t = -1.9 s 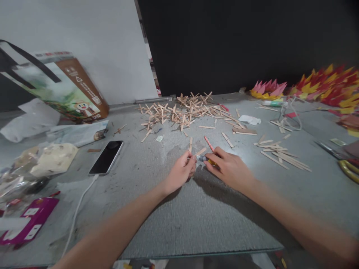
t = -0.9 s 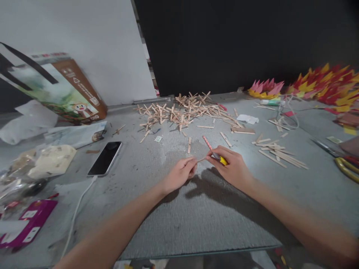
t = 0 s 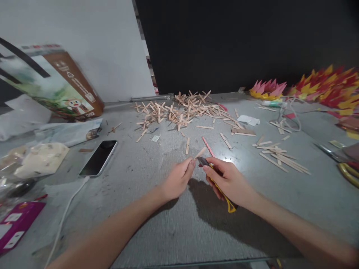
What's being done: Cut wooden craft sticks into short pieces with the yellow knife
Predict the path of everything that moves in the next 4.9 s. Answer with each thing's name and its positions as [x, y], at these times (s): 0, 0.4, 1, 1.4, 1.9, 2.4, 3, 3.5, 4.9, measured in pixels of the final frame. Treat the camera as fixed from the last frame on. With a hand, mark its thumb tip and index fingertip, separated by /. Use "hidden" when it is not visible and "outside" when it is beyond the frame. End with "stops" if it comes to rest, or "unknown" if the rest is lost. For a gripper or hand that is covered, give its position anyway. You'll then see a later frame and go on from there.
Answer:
yellow and black utility knife: [217, 185] [218, 186] [216, 186] [215, 184] [218, 187] [220, 186] [222, 183] [222, 163] [206, 165]
wooden craft stick: [198, 155] [199, 156] [198, 155] [196, 155] [195, 156] [194, 154] [196, 157] [192, 155] [192, 161]
left hand: [196, 161]/[192, 173] [195, 165]/[194, 172] [194, 163]/[194, 170] [194, 159]/[192, 173] [194, 160]/[195, 172] [197, 161]/[196, 169] [197, 162]/[196, 173] [193, 160]/[198, 153] [193, 170]/[195, 160]
right hand: [203, 167]/[207, 174] [202, 168]/[204, 176] [202, 167]/[202, 176] [201, 166]/[199, 170] [202, 166]/[200, 169] [203, 166]/[202, 168] [205, 163]/[205, 170] [213, 157]/[213, 153] [203, 167]/[208, 166]

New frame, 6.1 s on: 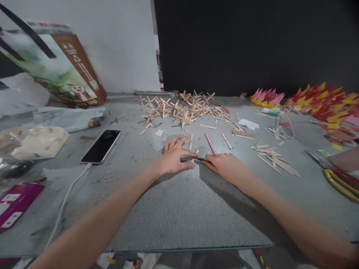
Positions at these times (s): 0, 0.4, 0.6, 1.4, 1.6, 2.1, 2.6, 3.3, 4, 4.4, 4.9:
yellow and black utility knife: [207, 161] [205, 161] [203, 159] [205, 159] [209, 155] [217, 156] [221, 155] [225, 155] [220, 160] [218, 161] [216, 165]
wooden craft stick: [195, 157] [195, 156] [195, 156] [194, 157] [194, 156] [196, 162] [202, 152] [207, 157] [206, 158] [204, 161] [204, 167]
left hand: [195, 166]/[198, 157] [195, 166]/[198, 157] [194, 166]/[197, 157] [194, 166]/[197, 155] [195, 166]/[196, 151] [189, 158]/[191, 160] [200, 159]/[200, 163] [206, 163]/[204, 166] [203, 168]/[203, 169] [201, 170]/[200, 172] [201, 169]/[202, 174]
right hand: [204, 163]/[210, 164] [203, 162]/[209, 163] [203, 163]/[207, 162] [204, 162]/[209, 165] [207, 158]/[211, 159] [211, 157]/[212, 160] [211, 156]/[212, 155] [212, 154]/[213, 160] [208, 160]/[206, 165] [208, 161]/[206, 166] [209, 166]/[211, 170]

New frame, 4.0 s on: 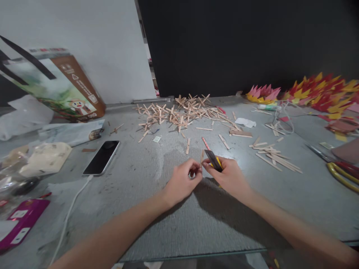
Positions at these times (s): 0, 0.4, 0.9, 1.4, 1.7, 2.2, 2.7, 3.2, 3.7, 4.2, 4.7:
wooden craft stick: [202, 161] [201, 165] [202, 171] [201, 171] [202, 168] [197, 155] [201, 158] [201, 162] stops
left hand: [200, 172]/[200, 173] [199, 174]/[198, 176] [199, 173]/[200, 177] [202, 175]/[201, 177] [202, 176]/[202, 176] [198, 164]/[195, 166] [201, 168]/[199, 170] [202, 171]/[201, 173] [200, 176]/[202, 174] [201, 177]/[201, 175] [203, 174]/[202, 174]
right hand: [204, 164]/[203, 168] [205, 165]/[204, 170] [206, 169]/[208, 173] [206, 171]/[207, 172] [207, 171]/[207, 170] [208, 161]/[208, 164] [206, 164]/[201, 160] [205, 164]/[202, 163] stops

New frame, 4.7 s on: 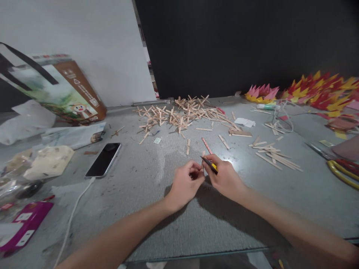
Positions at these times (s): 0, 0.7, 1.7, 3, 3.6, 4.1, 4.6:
yellow and black utility knife: [213, 167] [218, 163] [218, 160] [212, 164] [214, 165] stops
wooden craft stick: [203, 162] [195, 154] [193, 156] [205, 157] [208, 159] [206, 158] [204, 159]
left hand: [203, 175]/[202, 175] [196, 158]/[194, 161] [198, 160]/[196, 164] [198, 160]/[199, 165] [200, 163]/[202, 173] [200, 162]/[202, 173] [203, 166]/[204, 175]
right hand: [204, 164]/[202, 164] [206, 161]/[205, 164] [210, 160]/[206, 156] [210, 164]/[199, 160] [212, 165]/[201, 164] stops

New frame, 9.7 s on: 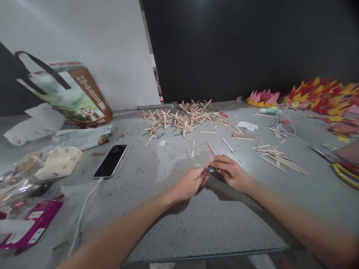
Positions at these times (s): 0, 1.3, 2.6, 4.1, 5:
yellow and black utility knife: [217, 171] [216, 170] [215, 167] [216, 178] [223, 162]
wooden craft stick: [208, 164] [206, 163] [205, 159] [198, 153] [208, 162]
left hand: [211, 172]/[204, 180] [210, 174]/[203, 180] [210, 170]/[204, 178] [202, 161]/[201, 154] [208, 167]/[206, 173]
right hand: [218, 167]/[206, 167] [217, 167]/[205, 167] [215, 166]/[204, 164] [209, 162]/[203, 168] [210, 160]/[212, 166]

